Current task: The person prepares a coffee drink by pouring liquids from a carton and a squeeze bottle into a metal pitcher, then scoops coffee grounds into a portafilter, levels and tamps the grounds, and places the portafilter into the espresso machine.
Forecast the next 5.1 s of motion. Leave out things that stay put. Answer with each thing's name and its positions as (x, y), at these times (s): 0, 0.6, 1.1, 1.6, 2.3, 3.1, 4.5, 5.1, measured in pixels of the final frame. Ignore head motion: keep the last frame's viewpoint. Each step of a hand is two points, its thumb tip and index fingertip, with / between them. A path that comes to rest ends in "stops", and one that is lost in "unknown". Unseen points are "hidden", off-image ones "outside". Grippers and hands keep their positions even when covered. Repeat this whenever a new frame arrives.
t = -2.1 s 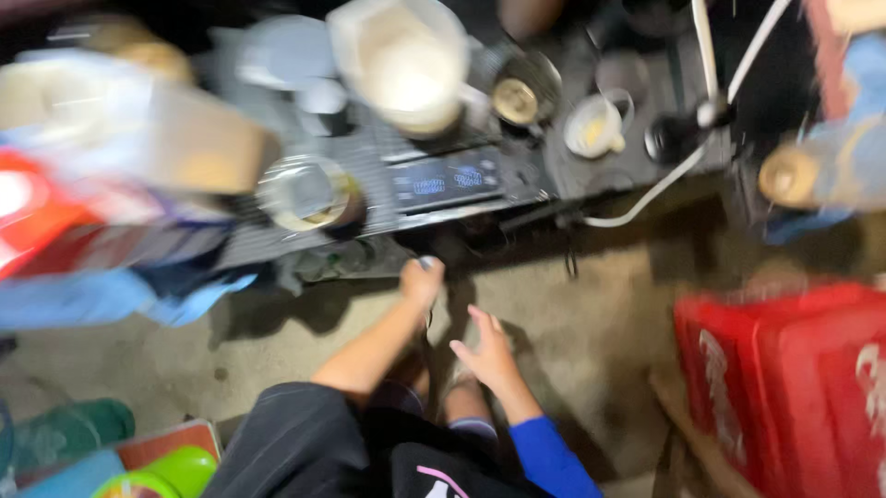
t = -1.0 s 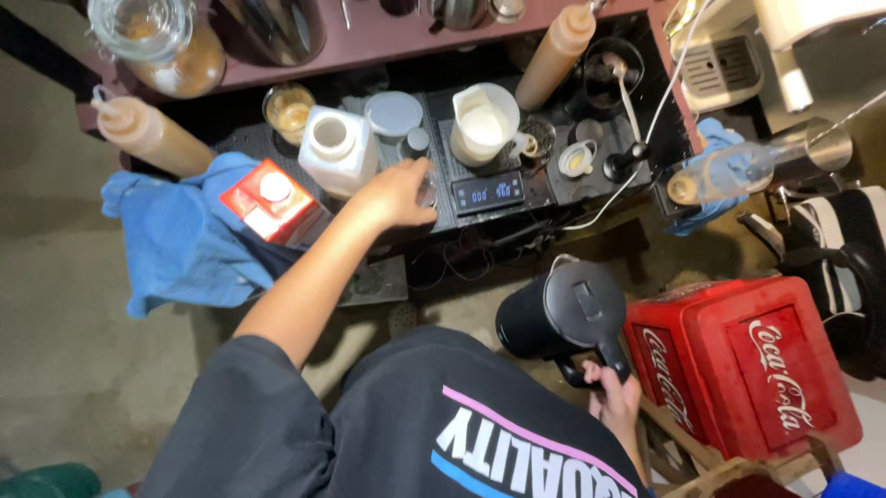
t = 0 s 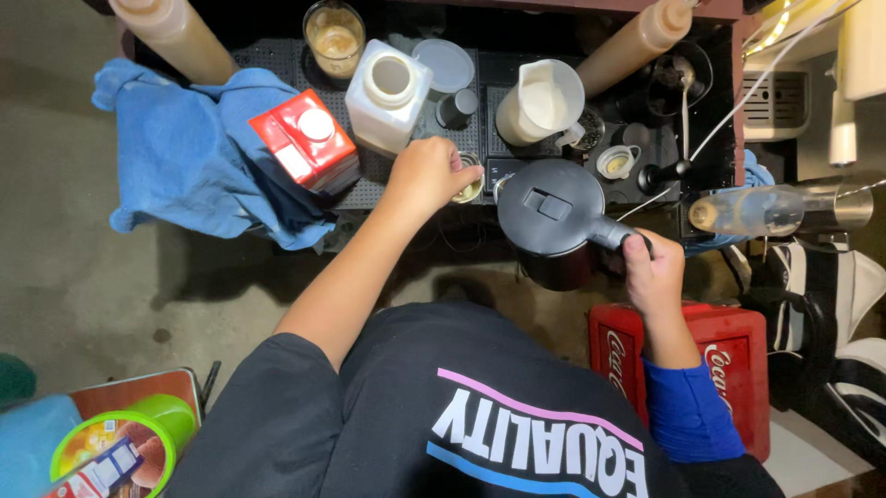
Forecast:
black gooseneck kettle: (552, 219) (542, 210) (534, 201) (536, 201) (523, 254) (497, 300) hidden hidden
blue and yellow tin can: (467, 181) (466, 188) (461, 192) (463, 192) (466, 173) (434, 181) stops
left hand: (480, 172)/(451, 175) (479, 166)/(456, 172) (478, 163)/(456, 171) (479, 162)/(458, 171) (477, 184)/(450, 176) (461, 176)/(445, 162) (414, 260)/(411, 263) (382, 244)/(397, 250)
right hand: (631, 237)/(617, 249) (586, 197)/(607, 223) (563, 182)/(595, 197) (563, 180)/(599, 202) (615, 290)/(570, 295) (528, 341)/(516, 354) (429, 238)/(436, 224) (454, 226)/(455, 152)

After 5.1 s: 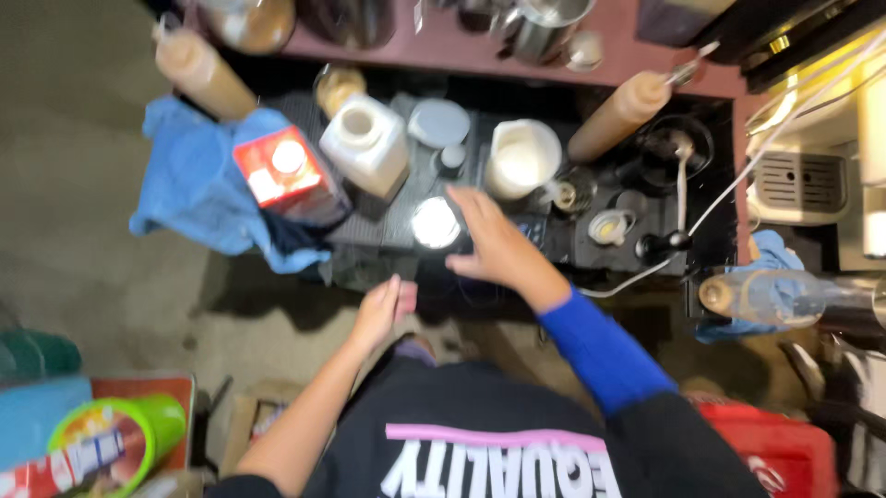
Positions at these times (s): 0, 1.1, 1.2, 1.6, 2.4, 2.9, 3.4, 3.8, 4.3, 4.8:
blue and yellow tin can: (435, 223) (442, 232) (437, 228) (437, 226) (440, 227) (439, 229) (424, 236) (407, 229) stops
left hand: (396, 280)/(411, 288) (396, 250)/(401, 247) (394, 249)/(399, 245) (393, 249)/(397, 244) (392, 249)/(396, 244) (391, 248)/(395, 243) (357, 279)/(354, 280) (316, 291)/(315, 282) (268, 274)/(287, 260) (251, 245)/(270, 233)
right hand: (450, 261)/(451, 189) (446, 254)/(445, 196) (442, 256)/(442, 197) (441, 256)/(443, 197) (443, 253)/(445, 198) (443, 254)/(443, 200) (430, 262)/(428, 207) (392, 290)/(384, 234) (291, 283)/(293, 278) (310, 297)/(264, 275)

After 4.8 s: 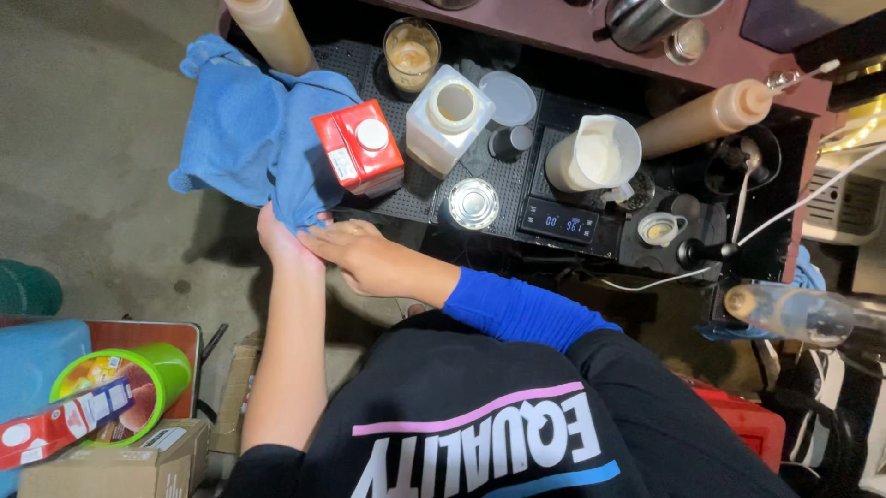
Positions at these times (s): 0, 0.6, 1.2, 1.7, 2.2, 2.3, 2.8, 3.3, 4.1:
blue and yellow tin can: (471, 205) (467, 200) (503, 205) (522, 203) (543, 202) (553, 202) (617, 222) (640, 214) (606, 167)
square translucent squeeze bottle: (447, 120) (447, 120) (447, 120) (447, 120) (453, 103) (465, 108) (502, 179) (512, 188) (509, 190)
left hand: (272, 193)/(294, 182) (332, 240)/(306, 224) (430, 201)/(413, 171) (470, 154)/(406, 42) (453, 142)/(427, 26) (464, 148)/(443, 30) (503, 219)/(484, 134) (518, 225)/(500, 159) (507, 231)/(503, 152)
right hand: (344, 265)/(298, 236) (457, 231)/(471, 177) (488, 238)/(507, 179) (495, 239)/(525, 181) (515, 240)/(544, 181) (520, 241)/(552, 179) (574, 256)/(625, 202) (598, 252)/(646, 184) (610, 217)/(602, 127)

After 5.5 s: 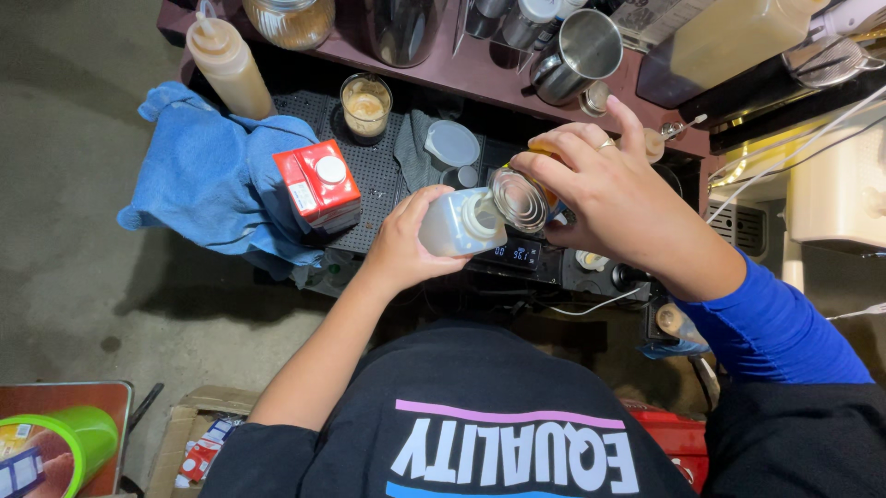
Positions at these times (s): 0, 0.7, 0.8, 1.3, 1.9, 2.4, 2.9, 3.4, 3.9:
blue and yellow tin can: (526, 195) (527, 192) (527, 191) (531, 192) (540, 183) (543, 179) stops
right hand: (548, 232)/(515, 164) (560, 233)/(519, 166) (558, 231)/(519, 167) (562, 230)/(521, 169) (564, 227)/(522, 172) (564, 222)/(520, 177) (559, 211)/(519, 177) (550, 209)/(513, 184) (540, 216)/(500, 194)

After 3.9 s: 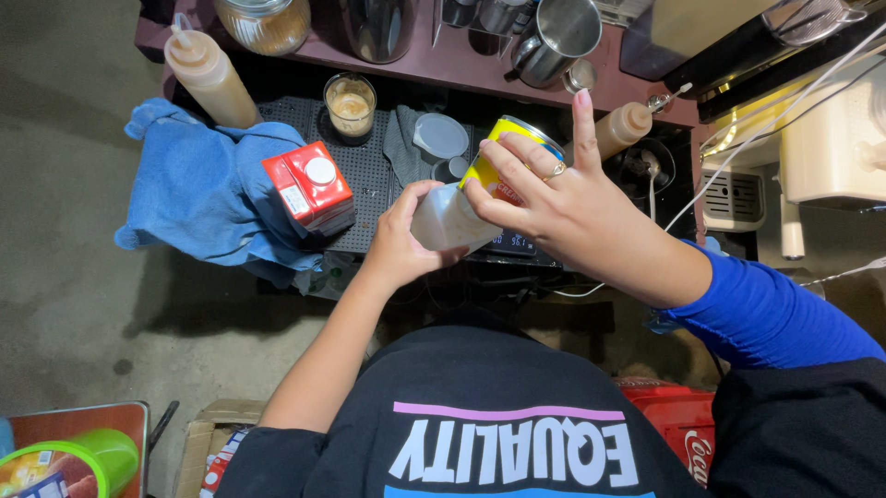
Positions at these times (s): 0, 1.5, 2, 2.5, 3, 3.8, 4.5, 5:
blue and yellow tin can: (509, 162) (677, 372) outside (751, 285) (753, 269) stops
square translucent squeeze bottle: (450, 220) (593, 356) (674, 370) (622, 353) (602, 336) (412, 190) (420, 190) (405, 187)
white nozzle bottle cap: (583, 246) (583, 246) (583, 246) (583, 246) (583, 246) (586, 237) (442, 172) (423, 159)
left hand: (466, 251)/(441, 186) (582, 378)/(601, 332) (663, 390)/(676, 347) (618, 376)/(617, 329) (598, 362)/(595, 312) (424, 223)/(384, 167) (432, 224)/(408, 156) (442, 213)/(400, 156)
right hand: (519, 203)/(475, 185) (633, 402)/(676, 358) (852, 389)/outside (729, 308)/(743, 268) outside (567, 249)/(603, 236) (456, 204)/(432, 144) (407, 190)/(439, 153)

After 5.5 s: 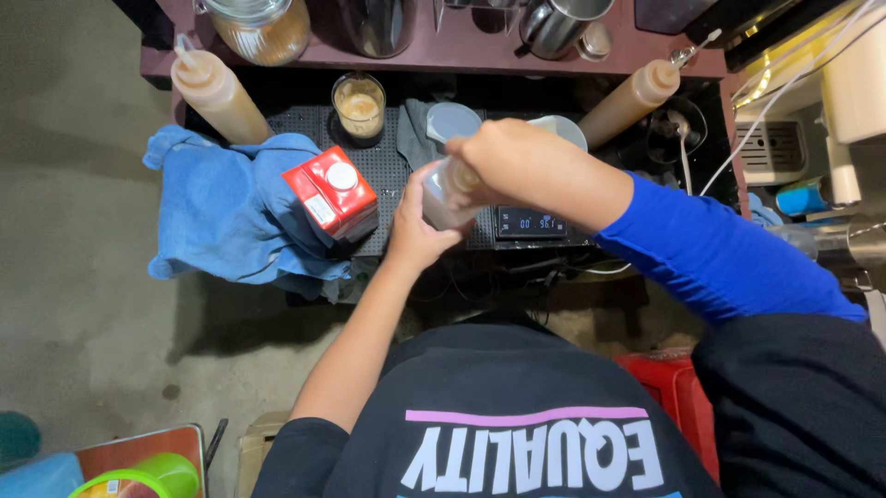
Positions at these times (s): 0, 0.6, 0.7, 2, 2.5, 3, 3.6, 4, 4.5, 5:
square translucent squeeze bottle: (447, 195) (456, 187) (467, 199) (492, 253) (653, 400) (689, 422) (618, 333) (385, 134) (353, 139) (353, 139)
white nozzle bottle cap: (462, 177) (463, 164) (478, 184) (541, 228) (736, 410) (776, 435) (693, 312) (395, 123) (345, 118) (345, 118)
plastic measuring jug of milk: (559, 133) (559, 133) (559, 133) (559, 133) (559, 133) (559, 133) (559, 133) (559, 133) (559, 133) (437, 199)
left hand: (471, 219)/(433, 160) (478, 211)/(434, 158) (475, 230)/(444, 168) (477, 306)/(468, 233) (630, 378)/(640, 328) (675, 406)/(678, 369) (569, 360)/(562, 330) (455, 272)/(432, 253) (427, 210)/(383, 174) (452, 243)/(421, 170)
right hand: (464, 202)/(461, 162) (489, 229)/(520, 149) (481, 202)/(529, 80) (502, 272)/(581, 207) (694, 418)/(782, 414) (775, 450)/(793, 432) (686, 342)/(708, 298) (370, 174)/(407, 93) (557, 179)/(569, 156) (454, 237)/(457, 228)

